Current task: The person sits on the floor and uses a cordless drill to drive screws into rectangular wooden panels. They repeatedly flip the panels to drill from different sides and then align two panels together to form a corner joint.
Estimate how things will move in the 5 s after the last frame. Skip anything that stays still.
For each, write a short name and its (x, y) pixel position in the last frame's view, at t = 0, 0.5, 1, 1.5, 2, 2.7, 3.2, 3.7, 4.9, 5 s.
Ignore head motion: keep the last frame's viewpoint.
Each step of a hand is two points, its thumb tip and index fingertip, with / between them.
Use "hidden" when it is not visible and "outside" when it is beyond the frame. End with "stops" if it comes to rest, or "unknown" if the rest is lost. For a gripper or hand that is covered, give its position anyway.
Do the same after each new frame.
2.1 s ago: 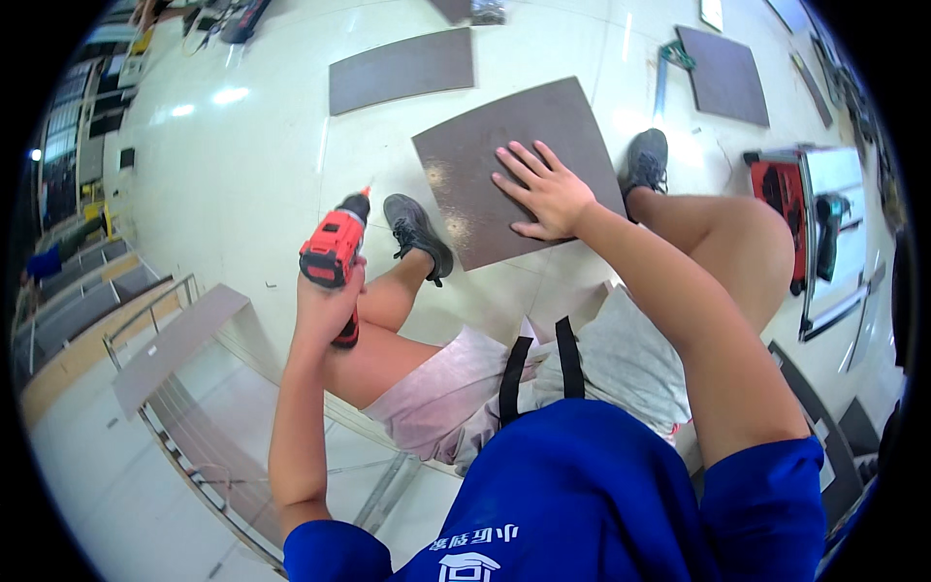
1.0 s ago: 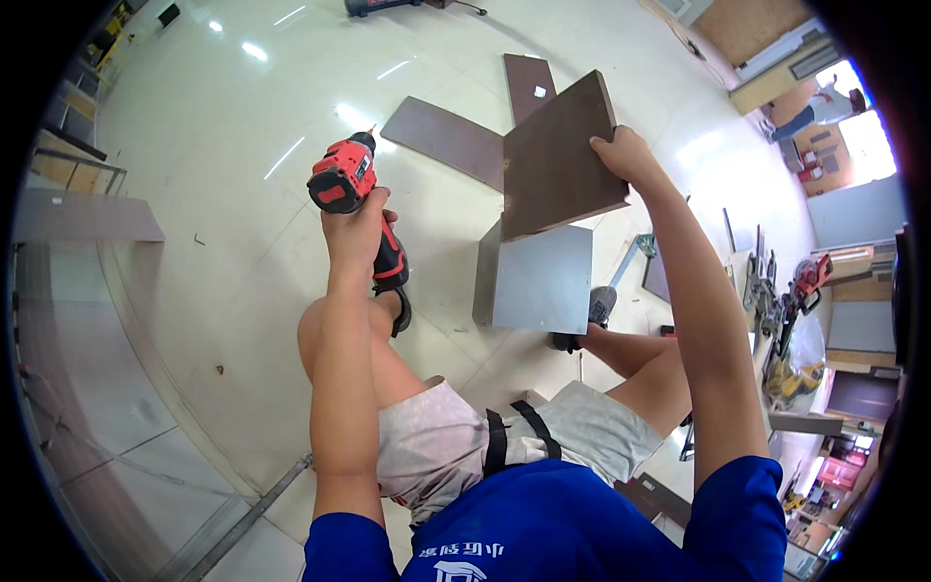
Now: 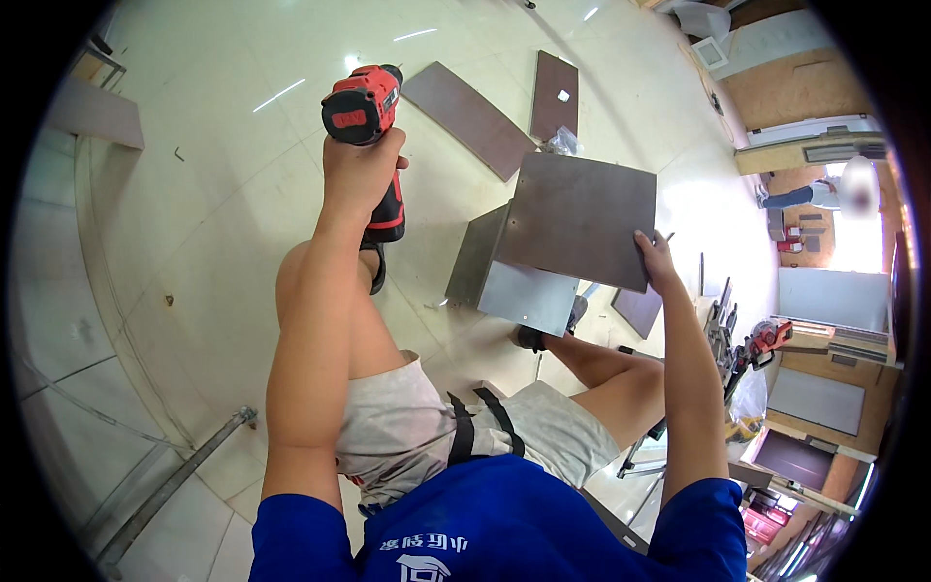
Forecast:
red cordless drill: (364, 111) (403, 113) (540, 249) (642, 371) (655, 324) (626, 317) (628, 315) (629, 314) (635, 291) (635, 290)
square brown panel with drilled holes: (582, 220) (539, 254) (582, 261) (566, 258) (535, 271) stops
left hand: (394, 136)/(391, 133) (428, 146)/(418, 137) (547, 276)/(545, 259) (573, 329)/(588, 292) (528, 333)/(542, 288) (546, 300)/(561, 274) stops
right hand: (635, 229)/(633, 230) (579, 275)/(581, 281) (564, 336)/(575, 283) (632, 371)/(621, 347) (637, 334)/(637, 326) (620, 336)/(616, 326) (621, 335)/(619, 328) (621, 334)/(621, 330) (628, 316)/(627, 305) (629, 315)/(628, 305)

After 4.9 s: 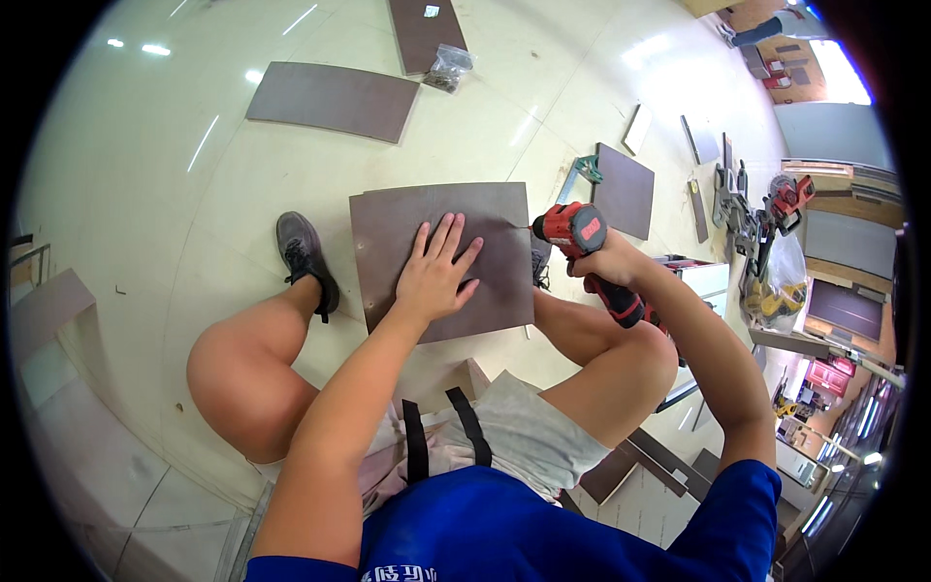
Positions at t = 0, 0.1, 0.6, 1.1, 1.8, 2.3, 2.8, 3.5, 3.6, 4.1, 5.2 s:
red cordless drill: (576, 233) (576, 232) (572, 228) (572, 227) (573, 229) (576, 225) (577, 222) (578, 222) (578, 221) (576, 224) (579, 314)
right hand: (574, 271)/(571, 254) (575, 270)/(573, 253) (574, 267)/(570, 247) (574, 264)/(567, 240) (575, 265)/(569, 245) (578, 260)/(574, 241) (583, 258)/(578, 240) (580, 257)/(576, 238) (578, 259)/(574, 239) (581, 259)/(574, 240) (566, 345)/(565, 328)

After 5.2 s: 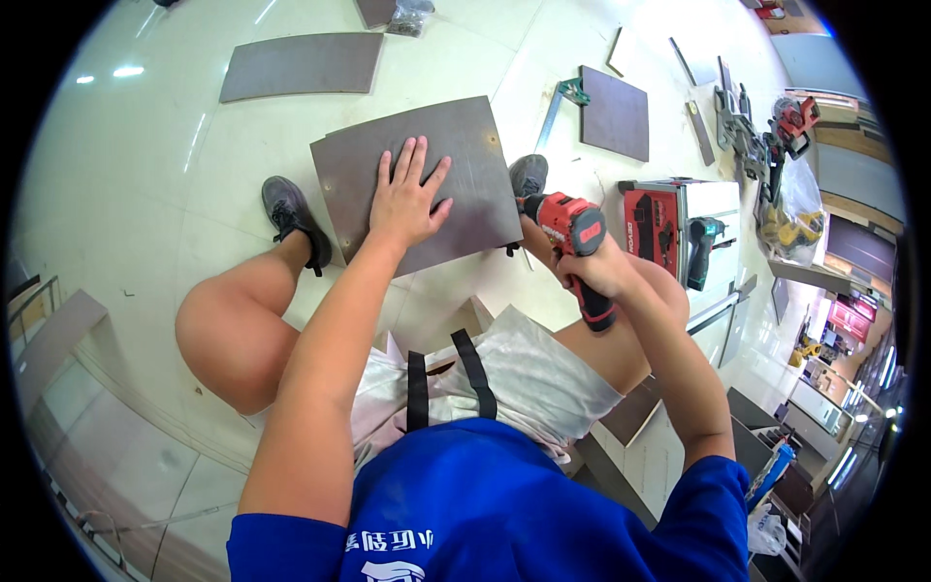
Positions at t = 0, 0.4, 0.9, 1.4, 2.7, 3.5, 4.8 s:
red cordless drill: (573, 230) (570, 226) (558, 198) (565, 209) (572, 202) (569, 199) (424, 316)
right hand: (562, 265)/(559, 247) (558, 259)/(555, 243) (556, 239)/(557, 232) (567, 246)/(565, 227) (576, 239)/(572, 217) (573, 238)/(569, 220) (433, 409)/(472, 311)

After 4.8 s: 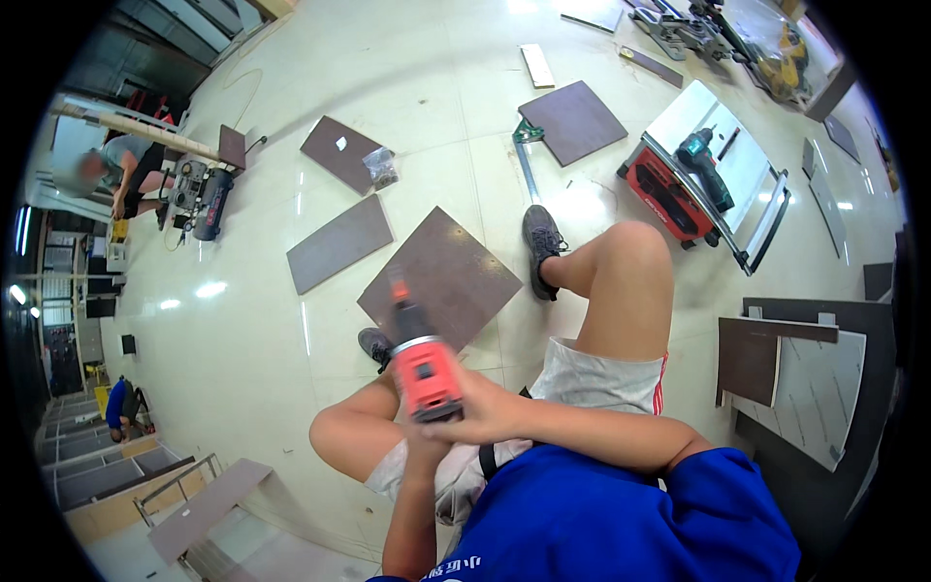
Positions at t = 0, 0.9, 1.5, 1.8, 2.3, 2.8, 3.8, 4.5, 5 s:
red cordless drill: (422, 371) (252, 444) (264, 417) (263, 425) (262, 429) (324, 440) (377, 420) hidden hidden
square brown panel with drilled holes: (439, 285) (454, 273) (386, 155) (406, 214) (407, 167) (443, 260) (470, 298) (442, 302) (442, 302)
left hand: (459, 406)/(435, 382) (280, 436)/(285, 438) (297, 424)/(291, 428) (294, 428)/(291, 433) (295, 428)/(294, 433) (351, 440)/(348, 445) (431, 432)/(432, 433) (370, 410)/(373, 407) (382, 457)/(395, 449)
right hand: (434, 424)/(424, 354) (457, 332)/(471, 330) (409, 144)/(400, 133) (449, 189)/(435, 185) (460, 163)/(449, 149) (489, 280)/(486, 267) (500, 364)/(519, 373) (645, 277)/(648, 266) (679, 236)/(649, 219)

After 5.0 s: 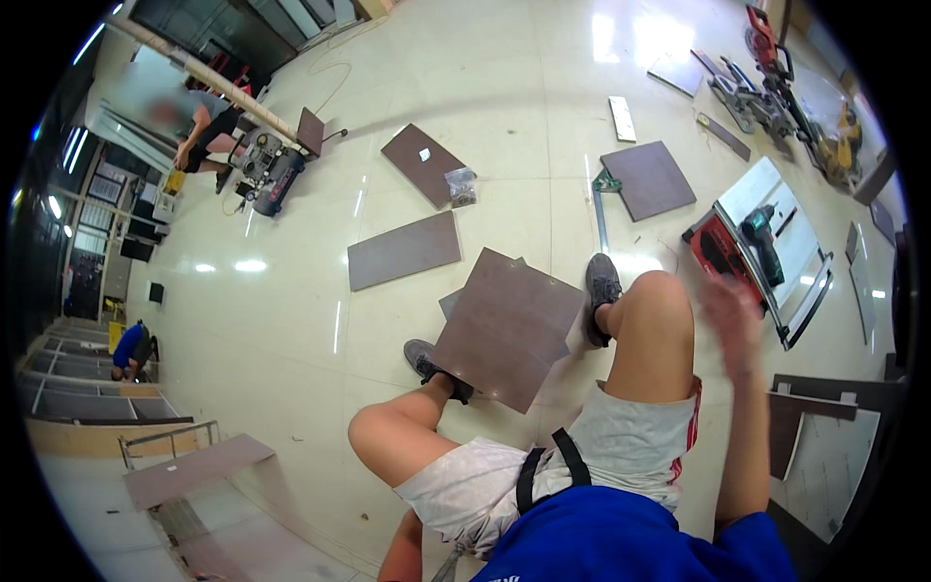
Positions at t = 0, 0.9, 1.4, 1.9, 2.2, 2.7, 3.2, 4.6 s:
long brown panel with white sticker: (426, 163) (426, 163) (426, 163) (426, 163) (426, 163) (436, 169) (428, 158) (261, 245)
clear plastic bag of screws: (461, 186) (461, 186) (461, 186) (461, 186) (458, 191) (482, 206) hidden hidden
left hand: (406, 469)/(419, 465) (404, 442)/(407, 433) (353, 368)/(347, 366) (374, 282)/(354, 279) (429, 228)/(414, 218) (446, 201)/(443, 213) (436, 188)/(439, 191) (301, 317)/(311, 270)
right hand: (744, 299)/(719, 282) (676, 320)/(670, 309) (651, 228)/(647, 226) (533, 234)/(534, 234) (467, 195)/(460, 182) (482, 174)/(494, 177) (483, 166)/(483, 174) (502, 300)/(478, 250)

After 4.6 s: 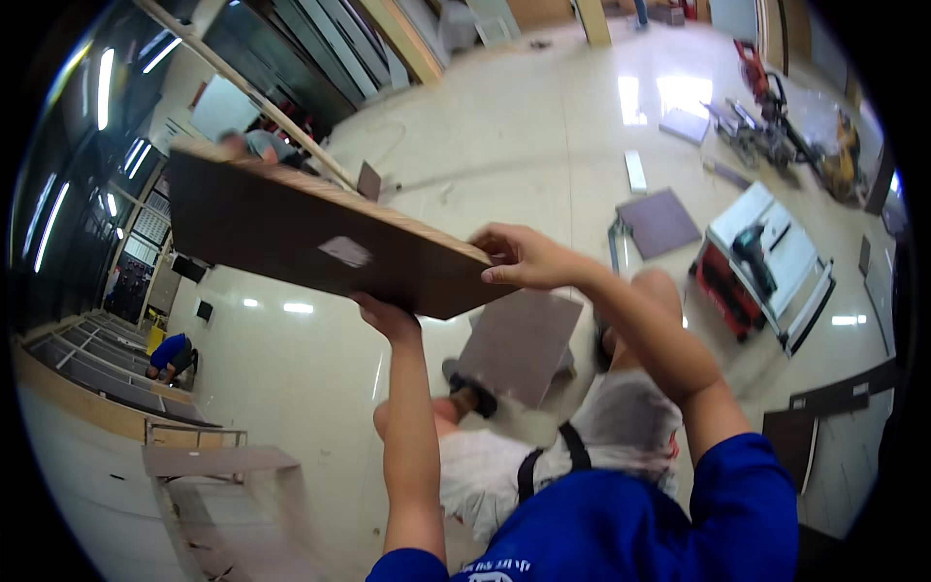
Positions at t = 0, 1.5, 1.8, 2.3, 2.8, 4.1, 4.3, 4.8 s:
square brown panel with drilled holes: (521, 343) (521, 343) (521, 343) (521, 343) (513, 340) (513, 342) (514, 344) (509, 329)
long brown panel with white sticker: (332, 240) (410, 339) (405, 348) (408, 398) (430, 393) (451, 398) (461, 395) (461, 392)
left hand: (351, 298)/(361, 274) (393, 349)/(405, 354) (383, 366)/(391, 371) (392, 416)/(400, 420) (424, 413)/(434, 414) (472, 424)/(479, 423) (474, 424)/(485, 421) (479, 415)/(488, 408)
right hand: (489, 276)/(476, 248) (531, 411)/(531, 404) (504, 464)/(503, 461) (504, 438)/(526, 438) (535, 393)/(536, 402) (514, 414)/(520, 417) (517, 414)/(508, 386) (520, 377)/(494, 364)

